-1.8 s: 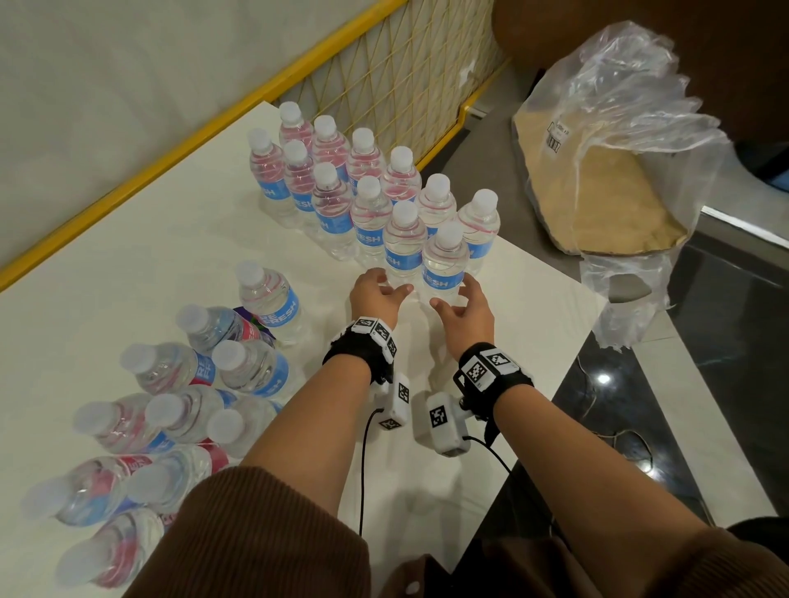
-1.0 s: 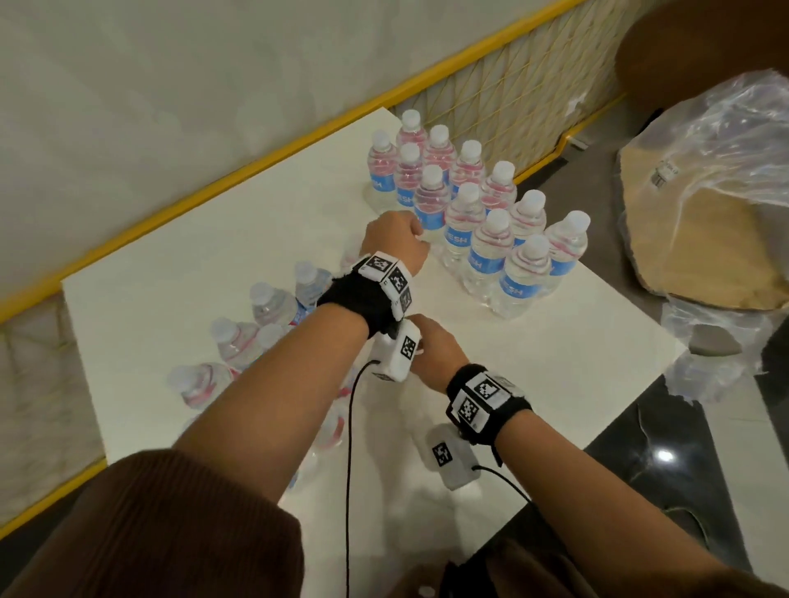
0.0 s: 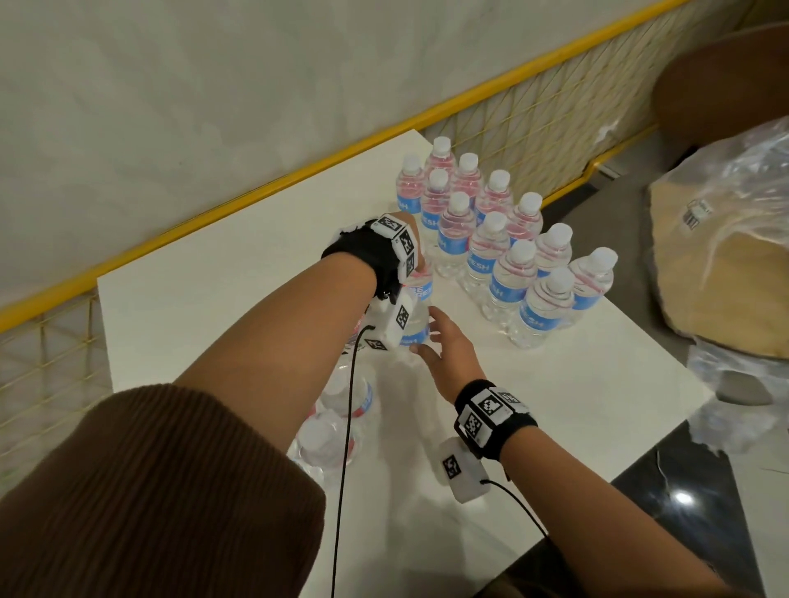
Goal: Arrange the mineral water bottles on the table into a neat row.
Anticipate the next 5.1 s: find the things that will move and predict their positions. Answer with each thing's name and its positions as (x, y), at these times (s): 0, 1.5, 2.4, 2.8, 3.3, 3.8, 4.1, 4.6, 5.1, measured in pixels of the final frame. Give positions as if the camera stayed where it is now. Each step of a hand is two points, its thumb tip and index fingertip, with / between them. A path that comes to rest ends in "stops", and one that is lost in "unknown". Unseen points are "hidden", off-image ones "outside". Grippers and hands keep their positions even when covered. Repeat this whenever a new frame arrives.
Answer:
water bottle with white cap: (418, 281) (382, 216) (380, 204) stops
water bottle with white cap: (415, 323) (413, 247) (405, 233) (405, 231) (402, 232) (401, 236) (401, 234) (402, 232) (410, 228)
left hand: (419, 264)/(407, 250) (396, 204)/(385, 199) (388, 194)/(372, 181) (387, 193)/(372, 181) (388, 171)/(381, 183) (390, 172)/(384, 184) (383, 163)/(377, 186) (376, 169)/(375, 194) (378, 169)/(378, 193)
right hand: (414, 343)/(425, 307) (410, 269)/(433, 252) (407, 258)/(427, 243) (401, 252)/(422, 239) (395, 244)/(422, 229) (407, 256)/(426, 251) (416, 265)/(406, 274) (418, 251)/(413, 251) (419, 253)/(409, 259)

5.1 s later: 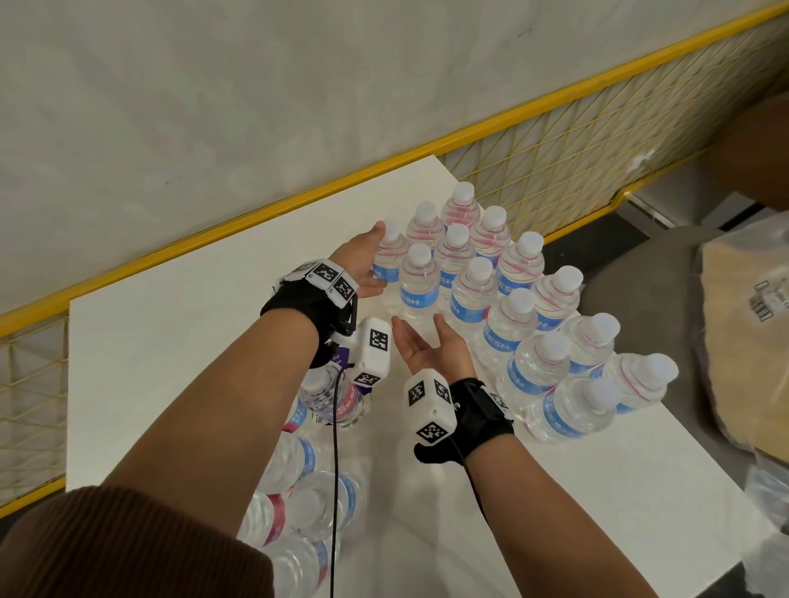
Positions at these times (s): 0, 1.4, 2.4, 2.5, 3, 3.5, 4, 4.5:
water bottle with white cap: (322, 503) (322, 503) (333, 485) (335, 483) (368, 487) (463, 396) (441, 360) (431, 337)
water bottle with white cap: (297, 566) (297, 566) (316, 571) (317, 568) (392, 549) (483, 451) (480, 399) (469, 370)
left hand: (385, 221)/(385, 243) (396, 274)/(376, 268) (300, 587)/(318, 500) (308, 567)/(321, 485) (336, 512)/(361, 474) (443, 404)/(457, 370) (461, 394)/(433, 345) (451, 378)/(426, 340)
right hand: (428, 316)/(415, 318) (387, 395)/(380, 372) outside/(300, 547) outside/(296, 555) outside/(401, 545) (461, 485)/(494, 435) (466, 437)/(501, 398) (448, 398)/(491, 370)

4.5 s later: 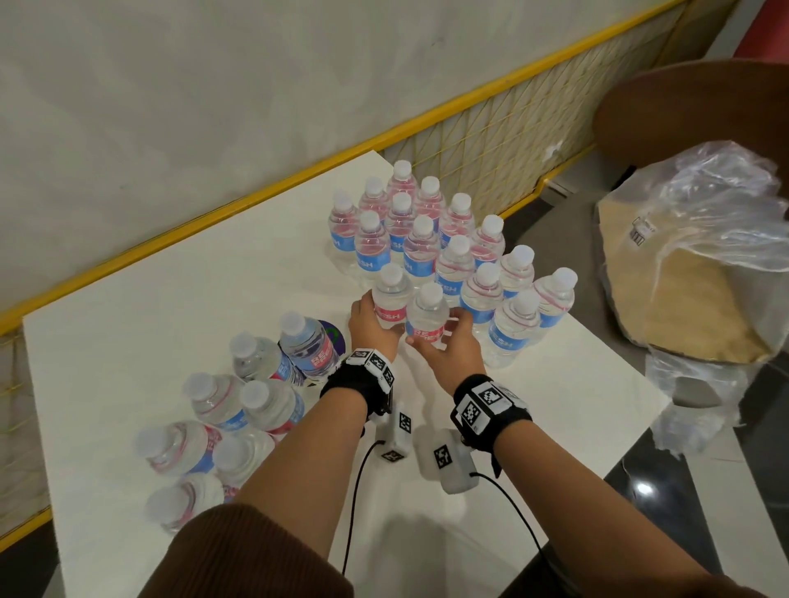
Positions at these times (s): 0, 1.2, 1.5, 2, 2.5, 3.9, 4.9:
water bottle with white cap: (391, 300) (385, 294) (385, 290) (393, 281) (399, 274) stops
water bottle with white cap: (427, 317) (419, 303) (419, 301) (421, 305) (424, 301) (422, 292) (422, 291)
left hand: (411, 323)/(387, 297) (393, 330)/(372, 303) (397, 322)/(371, 302) (400, 316)/(379, 293) (395, 314)/(377, 289) (396, 308)/(375, 285) (398, 308)/(376, 284)
right hand: (411, 334)/(443, 309) (410, 325)/(428, 303) (396, 320)/(434, 298) (416, 327)/(441, 303) (407, 319)/(441, 311) (410, 311)/(435, 303) (416, 316)/(441, 301)

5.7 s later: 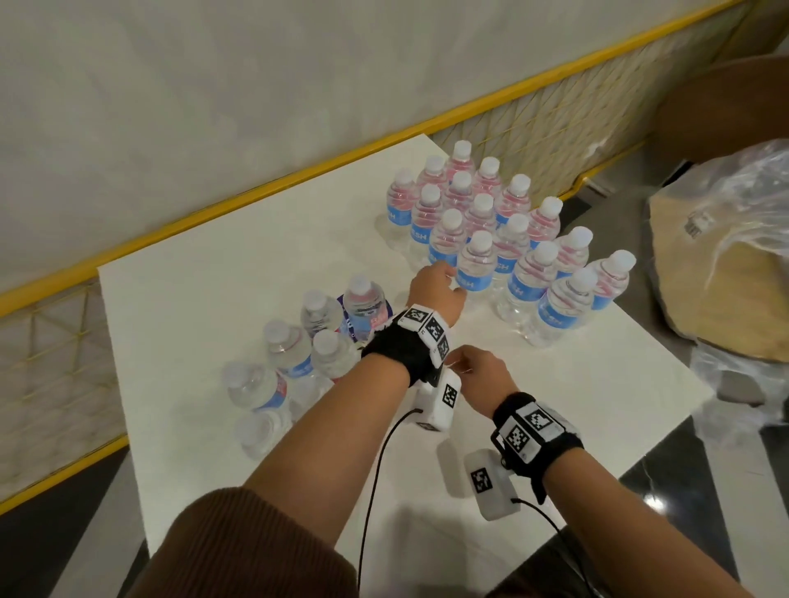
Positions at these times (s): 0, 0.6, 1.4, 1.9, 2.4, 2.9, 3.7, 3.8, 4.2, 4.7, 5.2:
water bottle with white cap: (335, 356) (360, 362) (393, 370) (488, 331) (493, 308) (483, 318) (487, 310) (487, 310) (488, 307) (486, 309) (493, 300)
water bottle with white cap: hidden hidden (446, 403) (528, 363) (527, 347) (531, 343) (532, 335) stops
left hand: (459, 287)/(450, 273) (356, 352)/(357, 323) (384, 339)/(395, 324) (506, 311)/(494, 292) (516, 332)/(482, 291) (500, 351)/(473, 305) (497, 343)/(474, 312) (493, 343)/(473, 315) (493, 340)/(469, 309) (491, 339)/(467, 308) (491, 332)/(465, 313)
right hand: (449, 372)/(445, 367) (290, 535)/(312, 449) (430, 416)/(452, 374) (506, 379)/(533, 341) (499, 366)/(536, 326) (513, 366)/(551, 328) (520, 359)/(553, 326) (517, 361)/(553, 326) (508, 350)/(547, 320) (515, 352)/(553, 326) (521, 355)/(547, 332)

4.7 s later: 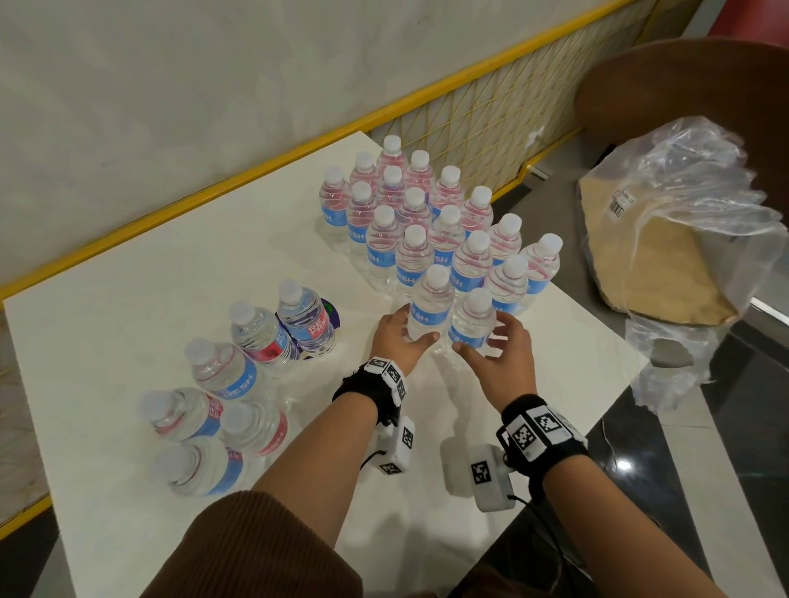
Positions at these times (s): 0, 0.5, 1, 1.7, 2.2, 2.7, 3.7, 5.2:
water bottle with white cap: (430, 302) (437, 292) (440, 289) stops
water bottle with white cap: (304, 318) (304, 318) (304, 318) (304, 318) (308, 323) (312, 328) (316, 220) (295, 220)
water bottle with white cap: (255, 428) (255, 428) (255, 428) (255, 428) (279, 426) (301, 424) (342, 259) (335, 251)
left hand: (437, 331)/(412, 303) (437, 324)/(411, 308) (437, 324)/(415, 305) (433, 326)/(413, 306) (345, 280)/(345, 263) (311, 289)/(313, 281) (333, 225)/(314, 224) (301, 213)/(288, 201)
right hand: (458, 342)/(493, 312) (464, 344)/(488, 319) (469, 339)/(491, 317) (459, 341)/(490, 324) (311, 454)/(314, 409) (283, 433)/(293, 386) (341, 283)/(361, 253) (337, 275)/(358, 268)

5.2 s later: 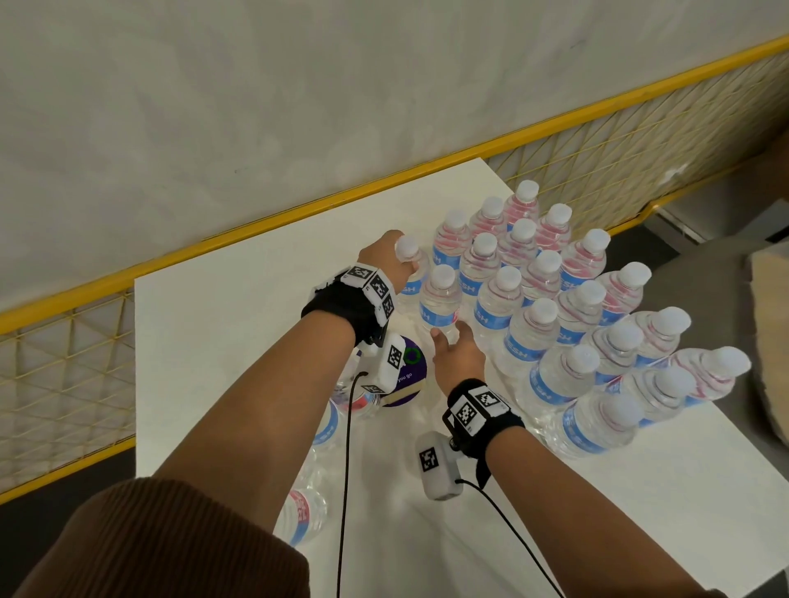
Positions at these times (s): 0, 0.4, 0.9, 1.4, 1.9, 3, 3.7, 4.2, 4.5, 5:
water bottle with white cap: (355, 397) (355, 397) (355, 397) (355, 397) (355, 397) (355, 397) (349, 421) (356, 436) (386, 452) (466, 401)
water bottle with white cap: (300, 514) (300, 514) (300, 514) (300, 514) (300, 514) (300, 514) (287, 527) (363, 520) (459, 479) (504, 412)
left hand: (415, 258)/(403, 241) (420, 252)/(408, 239) (419, 241)/(415, 240) (418, 235)/(414, 233) (416, 235)/(412, 232) (417, 233)/(409, 242) (372, 380)/(370, 348) (370, 385)/(375, 373) (403, 383)/(401, 396) (482, 420)/(465, 355)
right hand: (437, 326)/(459, 319) (436, 315)/(462, 301) (439, 312)/(463, 294) (422, 319)/(466, 292) (419, 321)/(469, 287) (417, 360)/(450, 313) (284, 587)/(302, 502) (342, 554)/(370, 494) (446, 504)/(473, 450) (487, 443)/(525, 404)

